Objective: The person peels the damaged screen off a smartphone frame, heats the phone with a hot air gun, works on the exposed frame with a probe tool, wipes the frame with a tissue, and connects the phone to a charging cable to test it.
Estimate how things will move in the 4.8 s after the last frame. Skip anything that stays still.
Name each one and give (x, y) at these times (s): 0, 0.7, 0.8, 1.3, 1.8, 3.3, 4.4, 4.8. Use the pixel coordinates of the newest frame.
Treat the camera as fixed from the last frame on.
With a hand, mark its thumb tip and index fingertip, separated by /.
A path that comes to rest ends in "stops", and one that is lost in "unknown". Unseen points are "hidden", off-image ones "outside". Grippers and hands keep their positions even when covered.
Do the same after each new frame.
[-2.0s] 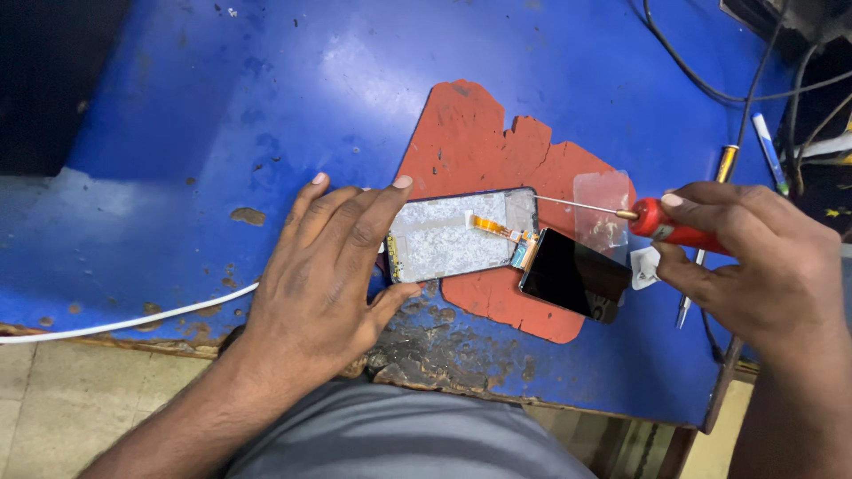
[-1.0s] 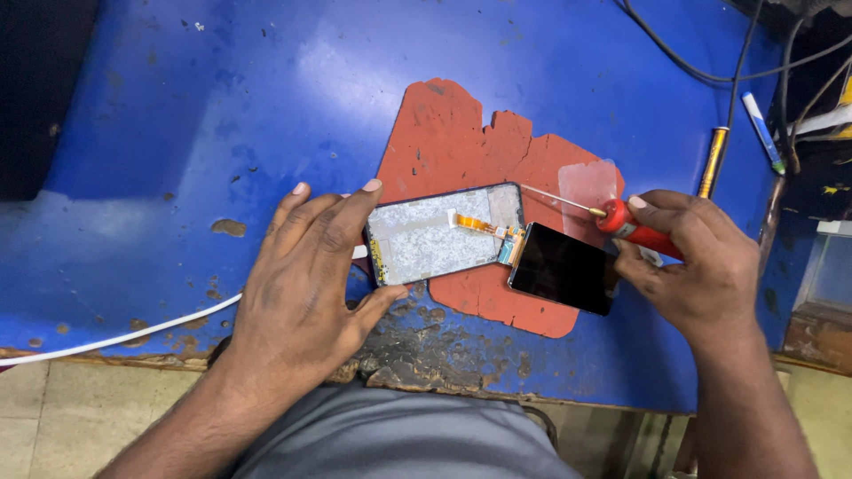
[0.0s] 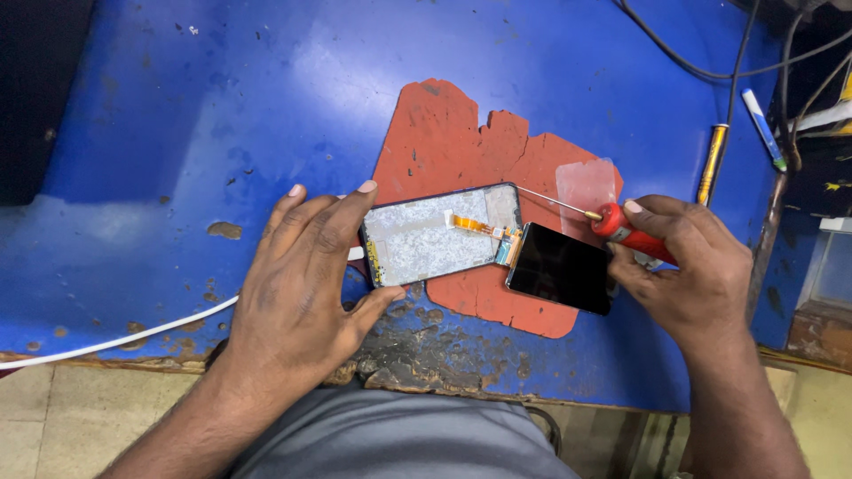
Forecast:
red rotary glue-remover tool with metal rod: (628, 233) (636, 231) (633, 233) (644, 230) (628, 262) (630, 249) (609, 243) (606, 246)
smartphone frame: (441, 234) (444, 232) (446, 232) (447, 229) (441, 238) (435, 224) (437, 215) (435, 210)
left hand: (400, 298)/(364, 188) (403, 295)/(368, 186) (404, 295)/(369, 187) (404, 290)/(377, 186) (395, 299)/(367, 192) (392, 289)/(360, 180) (391, 281)/(358, 169) (391, 278)/(353, 164)
right hand: (615, 237)/(635, 208) (620, 236)/(646, 208) (620, 239)/(642, 209) (620, 239)/(658, 204) (610, 271)/(642, 238) (623, 255)/(639, 222) (602, 249)/(621, 213) (600, 254)/(621, 218)

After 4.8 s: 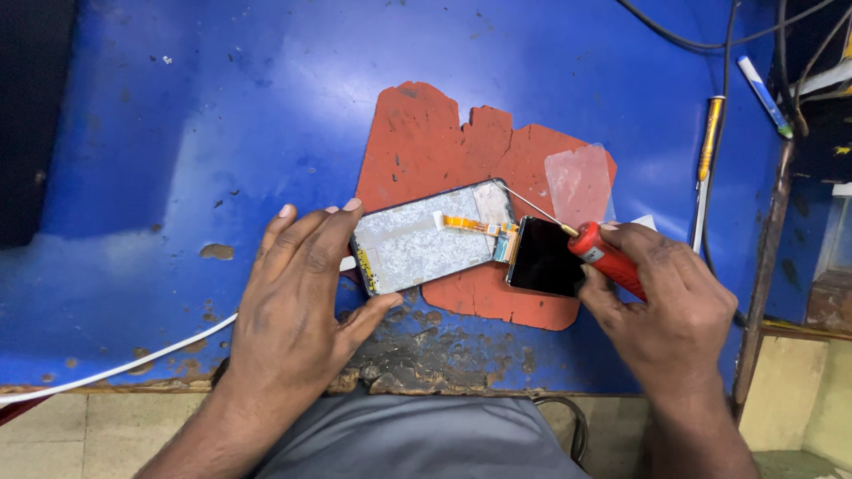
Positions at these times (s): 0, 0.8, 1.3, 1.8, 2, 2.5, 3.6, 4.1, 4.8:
red rotary glue-remover tool with metal rod: (603, 255) (556, 262) (499, 277) (433, 313) (417, 313) (403, 317) (370, 326) (377, 339) (398, 361)
smartphone frame: (431, 238) (417, 240) (405, 249) (380, 251) (365, 247) (358, 242) (331, 239) (337, 243) (349, 253)
left hand: (396, 304)/(350, 206) (381, 304)/(332, 206) (374, 310)/(322, 210) (337, 318)/(278, 213) (326, 315)/(265, 210) (311, 314)/(308, 240) (285, 309)/(288, 250) (290, 315)/(295, 261) (292, 325)/(302, 275)
right hand: (598, 263)/(614, 229) (556, 268)/(563, 237) (507, 285)/(507, 249) (428, 322)/(439, 288) (409, 323)/(421, 287) (394, 328)/(409, 285) (368, 339)/(378, 299) (370, 350)/(385, 313) (393, 371)/(403, 332)

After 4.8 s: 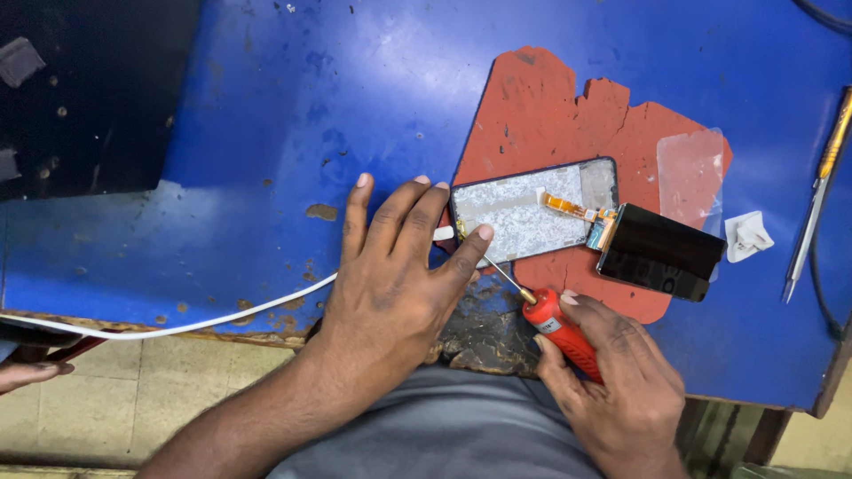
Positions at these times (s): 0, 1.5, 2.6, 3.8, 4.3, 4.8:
red rotary glue-remover tool with metal rod: (559, 329) (605, 352) (705, 318) (599, 340) (604, 340) (564, 374)
smartphone frame: (535, 212) (553, 229) (558, 212) (555, 219) (545, 225) (532, 226)
left hand: (463, 281)/(483, 230) (484, 292)/(478, 194) (491, 278)/(482, 174) (474, 278)/(478, 181) (467, 285)/(464, 182) (453, 288)/(449, 188)
right hand: (545, 338)/(573, 300) (597, 355)/(622, 325) (709, 331)/(728, 294) (597, 347)/(609, 318) (612, 344)/(623, 315) (551, 384)/(578, 341)

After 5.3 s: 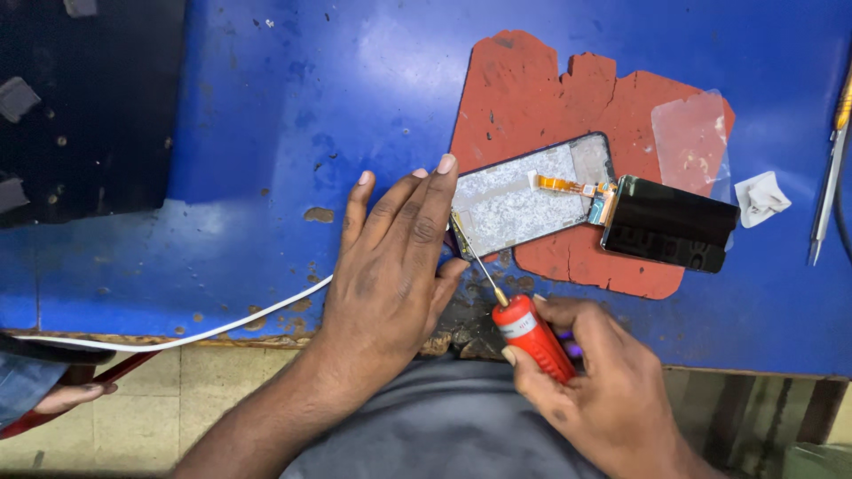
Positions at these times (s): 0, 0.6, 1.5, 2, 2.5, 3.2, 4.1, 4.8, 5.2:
red rotary glue-remover tool with metal rod: (530, 338) (541, 292) (568, 295) (586, 292) (567, 298) (564, 308) (719, 157) (715, 142) (635, 148)
smartphone frame: (531, 196) (525, 178) (522, 190) (527, 190) (526, 190) (522, 198) (549, 176) (560, 167) (560, 174)
left hand: (461, 269)/(442, 168) (459, 250)/(432, 144) (460, 267)/(428, 160) (464, 269)/(431, 157) (465, 268)/(430, 157) (479, 273)/(438, 165) (483, 240)/(466, 118) (492, 232)/(481, 116) (496, 232)/(491, 122)
right hand: (513, 354)/(549, 314) (522, 309)/(558, 268) (545, 307)/(583, 271) (562, 300)/(605, 271) (544, 310)/(585, 275) (542, 319)/(579, 280) (714, 175)/(724, 125) (720, 154)/(723, 110) (651, 156)/(644, 127)

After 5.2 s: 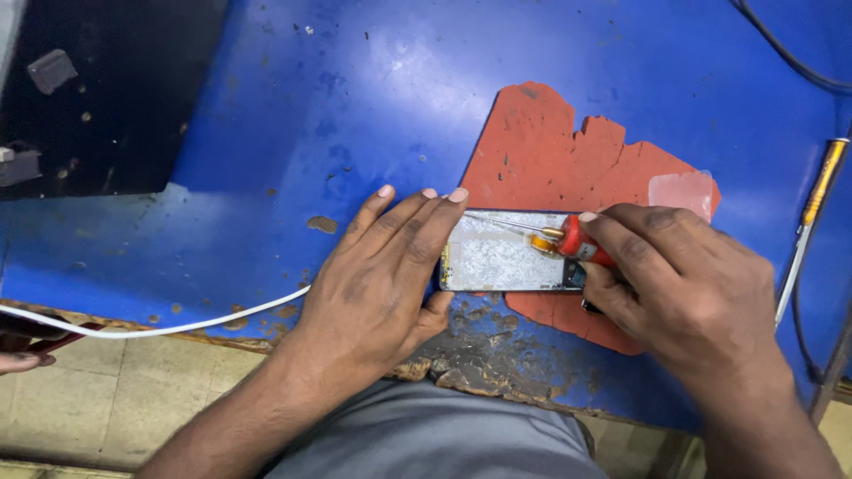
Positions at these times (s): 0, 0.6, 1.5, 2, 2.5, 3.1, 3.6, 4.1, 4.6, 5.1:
red rotary glue-remover tool with metal rod: (586, 242) (759, 226) (626, 213) (705, 105) (690, 49) (709, 78) stops
smartphone frame: (515, 250) (488, 147) (516, 18) (516, 18) (516, 18) (575, 16) outside (545, 48) stops
black phone screen with flex cable: (618, 286) (618, 286) (618, 286) (618, 286) (618, 286) (618, 108) (654, 29) outside (624, 8) outside
left hand: (447, 293)/(454, 194) (400, 189)/(414, 125) (471, 70)/(469, 44) outside/(423, 7) outside (549, 59)/outside outside outside outside outside
right hand: (602, 249)/(597, 224) (710, 209)/(737, 193) (617, 163)/(622, 124) (671, 28)/(701, 0) outside (621, 89)/(645, 26) (635, 14)/outside outside outside outside

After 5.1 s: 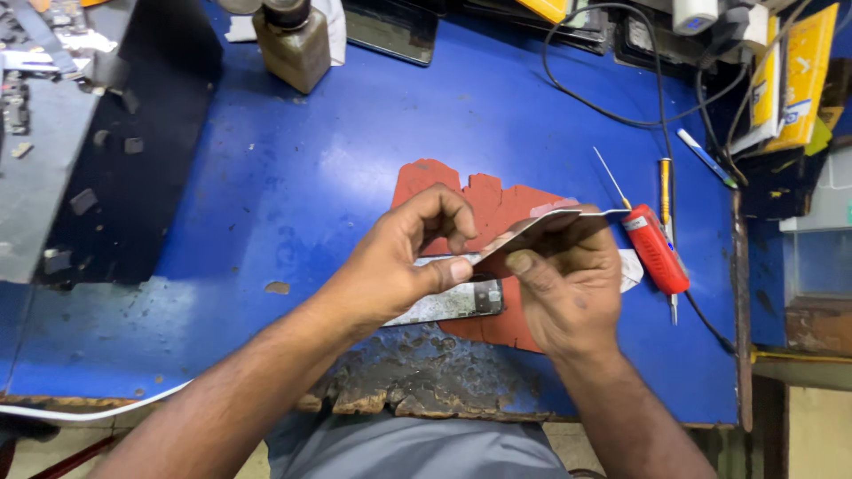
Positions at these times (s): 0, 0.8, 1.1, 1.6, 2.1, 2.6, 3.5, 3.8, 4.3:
black phone screen with flex cable: (541, 236) (526, 257) (517, 265) (460, 252) (455, 267) (467, 282) (466, 297) (489, 333) (476, 319)
left hand: (477, 279)/(467, 238) (461, 289)/(451, 246) (499, 261)/(484, 212) (463, 241)/(466, 212) (451, 231)/(454, 228) (455, 248)/(458, 240) (451, 268)/(450, 258) (474, 300)/(471, 291) (465, 292)/(465, 283)
right hand: (518, 258)/(546, 218) (498, 278)/(522, 261) (485, 269)/(503, 248) (468, 256)/(482, 219) (457, 311)/(516, 214) (459, 342)/(513, 252) (451, 374)/(511, 276) (484, 359)/(565, 254) (531, 319)/(574, 248)

